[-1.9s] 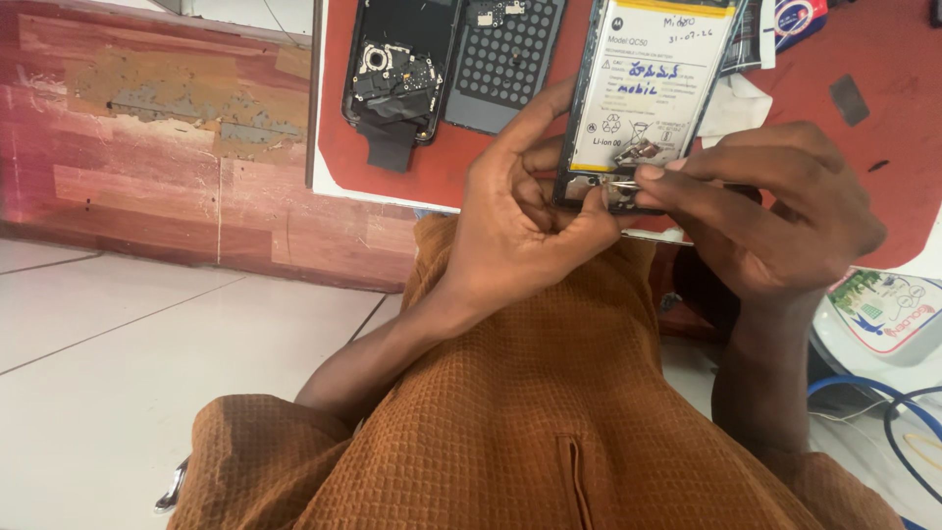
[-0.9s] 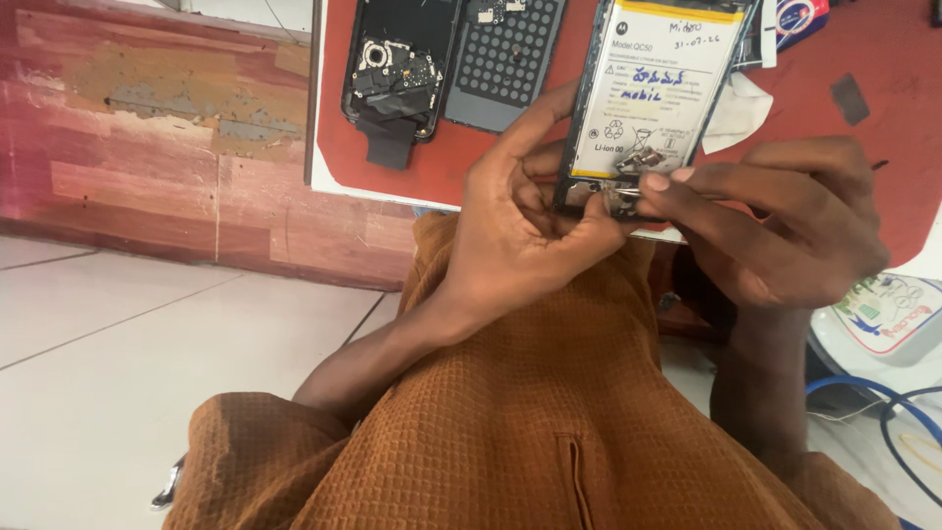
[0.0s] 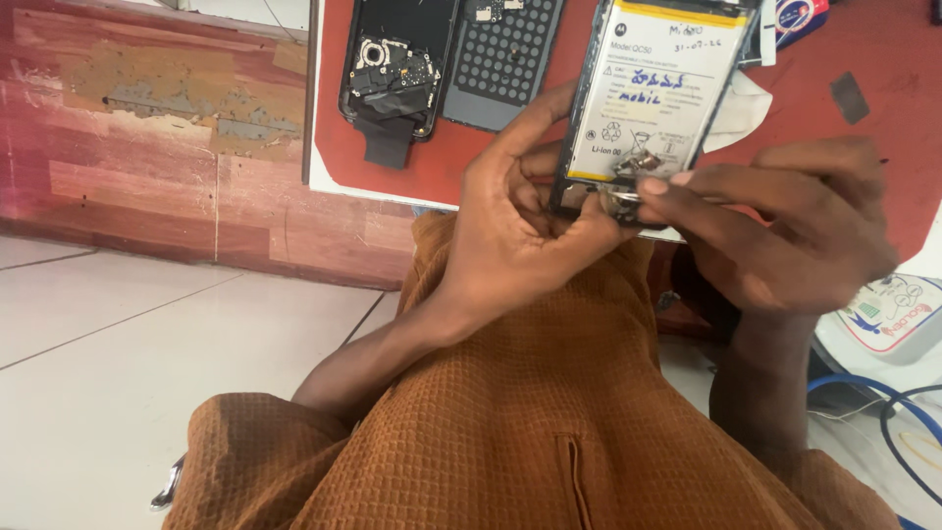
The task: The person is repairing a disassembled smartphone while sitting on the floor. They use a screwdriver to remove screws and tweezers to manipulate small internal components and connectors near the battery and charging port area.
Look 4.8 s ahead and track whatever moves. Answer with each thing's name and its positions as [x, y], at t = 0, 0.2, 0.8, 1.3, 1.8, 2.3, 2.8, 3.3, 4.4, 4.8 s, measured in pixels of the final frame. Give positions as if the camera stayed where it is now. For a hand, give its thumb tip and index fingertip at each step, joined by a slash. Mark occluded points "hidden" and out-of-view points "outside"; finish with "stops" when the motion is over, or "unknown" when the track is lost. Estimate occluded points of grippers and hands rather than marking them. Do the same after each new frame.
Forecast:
curved metal tweezers: [709, 200] [712, 203] [715, 209] [712, 208] [715, 196] [717, 200] [721, 197] [719, 196] [744, 194] [811, 172]
right hand: [647, 207]/[658, 190] [653, 205]/[666, 188] [658, 212]/[660, 193] [653, 212]/[659, 194] [653, 203]/[672, 186] [659, 201]/[671, 183] [661, 203]/[677, 183] [655, 206]/[671, 186] [668, 221]/[701, 180] [744, 172]/[776, 154]

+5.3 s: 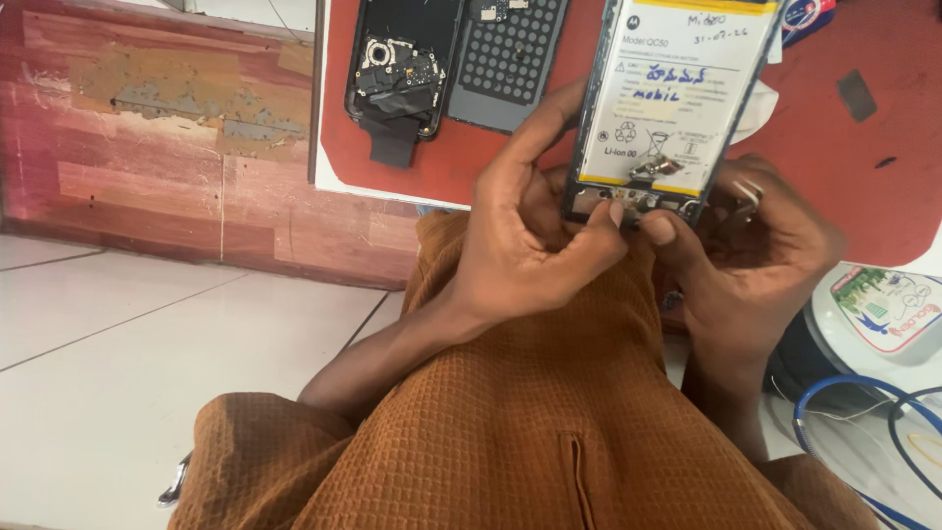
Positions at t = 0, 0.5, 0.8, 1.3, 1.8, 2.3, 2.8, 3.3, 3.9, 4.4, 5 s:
opened smartphone with white battery: [667, 94] [656, 96] [646, 97] [649, 96] [644, 95] [649, 78] [636, 68] [638, 78] [647, 83] [649, 82] [655, 84]
curved metal tweezers: [751, 203] [723, 228] [709, 229] [716, 226] [709, 226] [727, 206] [867, 140] [848, 138] [825, 135] stops
left hand: [615, 212]/[599, 73] [609, 197]/[587, 70] [605, 196]/[589, 77] [606, 194]/[591, 89] [605, 192]/[588, 85] [605, 182]/[588, 75] [601, 160]/[589, 68] [606, 161]/[600, 89] [617, 161]/[609, 94] stops
right hand: [658, 207]/[687, 168] [646, 200]/[682, 164] [639, 206]/[675, 165] [641, 204]/[676, 162] [639, 205]/[672, 160] [669, 197]/[684, 150] [831, 114]/[842, 100] [745, 138]/[755, 99] [688, 157]/[704, 167] [655, 203]/[656, 202] [660, 189]/[662, 172]

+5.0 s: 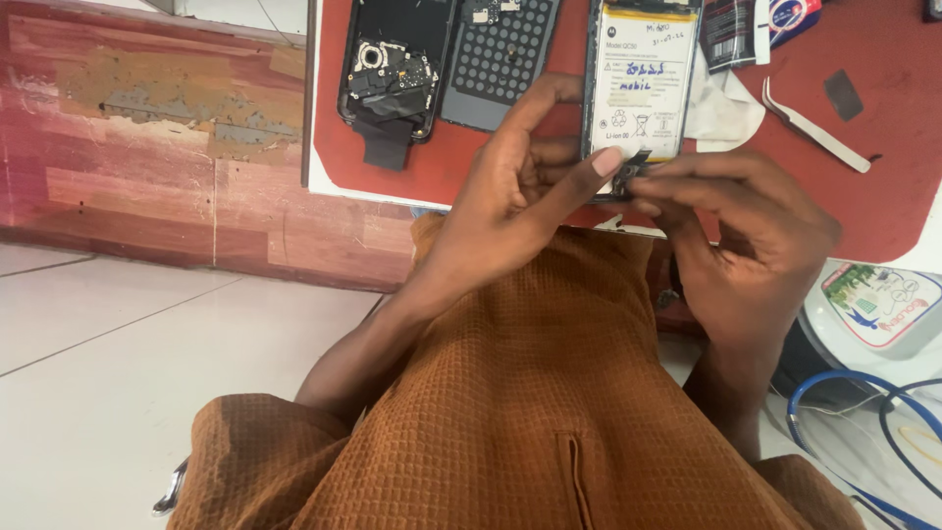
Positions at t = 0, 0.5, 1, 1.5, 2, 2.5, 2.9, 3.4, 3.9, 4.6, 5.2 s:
opened smartphone with white battery: [643, 81] [639, 80] [625, 82] [616, 80] [605, 71] [612, 59] [609, 62] [614, 57] [615, 61] [631, 73] [602, 68]
left hand: [608, 160]/[601, 95] [606, 160]/[599, 94] [598, 156]/[592, 91] [584, 148]/[573, 80] [583, 160]/[567, 82] [590, 159]/[557, 63] [594, 155]/[564, 65] [601, 159]/[567, 57] [601, 164]/[566, 66] [611, 174]/[570, 75] [599, 171]/[561, 81]
right hand: [650, 184]/[652, 167] [624, 181]/[638, 165] [632, 184]/[640, 161] [624, 177]/[624, 158] [598, 199]/[604, 183] [617, 161]/[633, 105] [607, 158]/[621, 112] [623, 161]/[632, 100] [628, 162]/[634, 99] [626, 168]/[643, 124] [615, 170]/[636, 93]

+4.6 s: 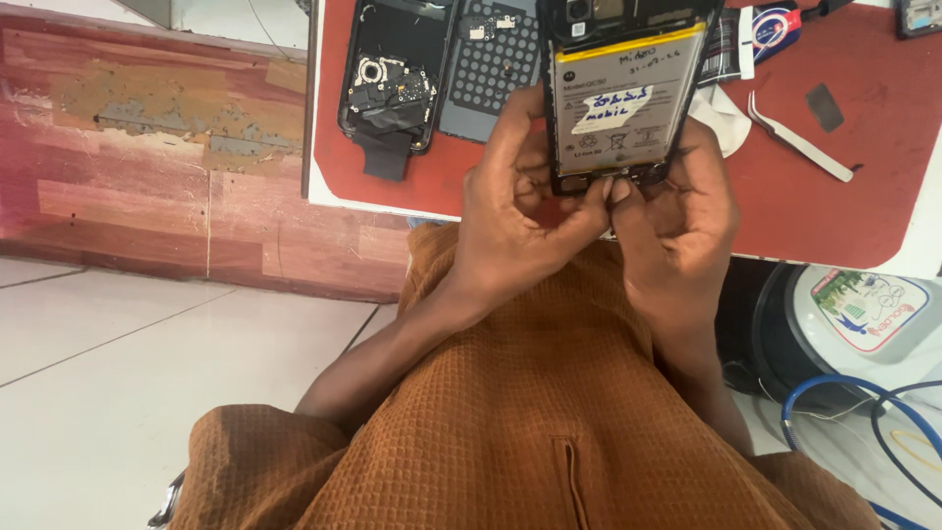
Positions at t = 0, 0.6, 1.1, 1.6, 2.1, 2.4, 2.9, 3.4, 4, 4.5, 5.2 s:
opened smartphone with white battery: [623, 88] [595, 84] [607, 82] [604, 84] [602, 80] [529, 37] [394, 20] [347, 23] [392, 25] [413, 30] [528, 64]
silver precision screwdriver: hidden hidden hidden hidden hidden [598, 158] [598, 158] [593, 74] [573, 59] [599, 68] [664, 121]
left hand: [605, 185]/[564, 90] [594, 182]/[556, 96] [593, 180]/[557, 89] [593, 175]/[550, 77] [588, 175]/[551, 72] [531, 134]/[494, 42] [417, 75]/outside [373, 70]/outside [418, 84]/outside [433, 91]/outside [533, 145]/[464, 21]
right hand: [619, 179]/[635, 137] [609, 181]/[628, 107] [615, 176]/[635, 113] [611, 176]/[630, 111] [603, 174]/[622, 100] [722, 140]/[724, 81] [607, 177]/[629, 137] [576, 75]/[614, 40] [559, 67]/outside [603, 71]/outside [636, 130]/[748, 62]

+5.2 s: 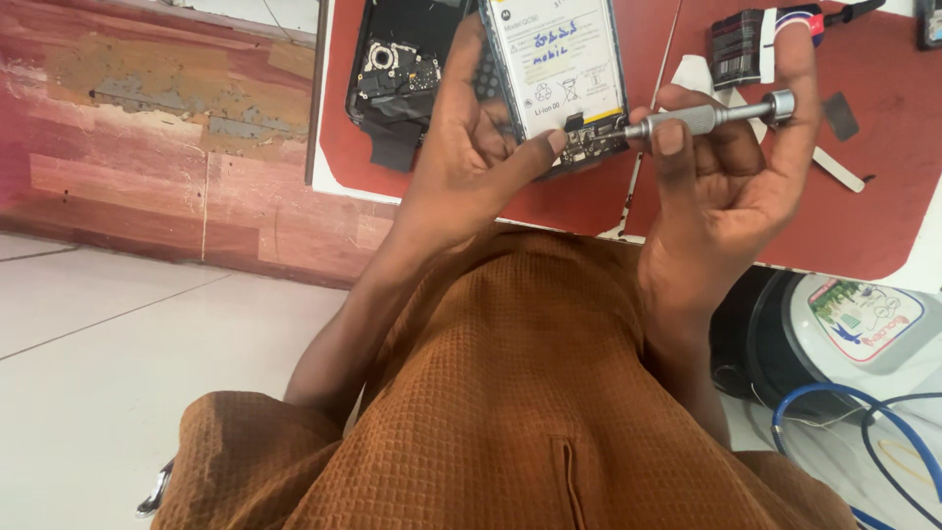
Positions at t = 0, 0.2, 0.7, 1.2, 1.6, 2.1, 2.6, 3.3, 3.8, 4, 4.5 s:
opened smartphone with white battery: [553, 53] [558, 54] [557, 60] [552, 55] [551, 53] [474, 17] [504, 21] [513, 28] [548, 41] stops
silver precision screwdriver: [695, 119] [695, 126] [688, 132] [684, 132] [747, 111] [702, 102] [682, 118] [675, 114] [664, 104] [667, 104] [659, 109]
left hand: [553, 139]/[489, 4] [553, 141]/[493, 4] [551, 147]/[490, 12] [555, 139]/[496, 13] [560, 122]/outside [479, 59]/outside [538, 88]/outside [530, 91]/outside [550, 109]/outside [548, 111]/outside [549, 114]/outside
right hand: [663, 128]/[782, 63] [656, 127]/[787, 63] [642, 132]/[786, 72] [646, 138]/[779, 69] [725, 126]/[777, 70] [690, 104]/[692, 80] [648, 121]/[768, 55] [656, 115]/[753, 41] [655, 109]/[749, 32] [653, 108]/[757, 33] [643, 114]/[751, 46]

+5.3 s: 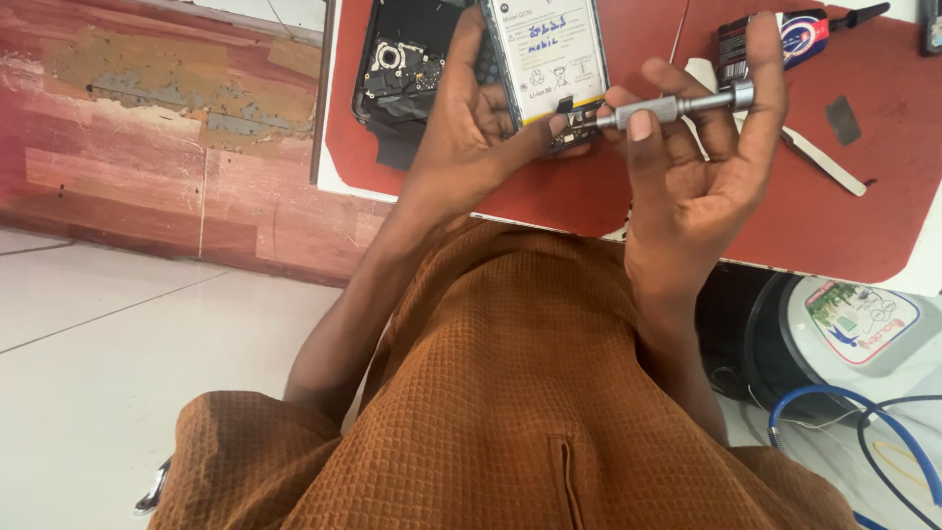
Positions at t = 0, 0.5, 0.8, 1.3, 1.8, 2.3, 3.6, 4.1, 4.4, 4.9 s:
silver precision screwdriver: [665, 110] [680, 108] [674, 108] [666, 110] [650, 122] [610, 128] [605, 117] [602, 129] [613, 118] [621, 102]
left hand: [556, 126]/outside [552, 124]/outside [546, 126]/outside [547, 125]/outside [546, 124]/outside [543, 120]/outside [527, 109]/outside [517, 100]/[490, 6] [522, 96]/[491, 0] [532, 104]/[481, 1]
right hand: [638, 116]/[761, 51] [654, 114]/[782, 54] [647, 116]/[782, 53] [635, 117]/[769, 55] [618, 126]/[750, 65] [603, 138]/[627, 85] [620, 117]/[613, 78] [610, 121]/[602, 78] [633, 112]/[626, 63] [594, 117]/[667, 37]

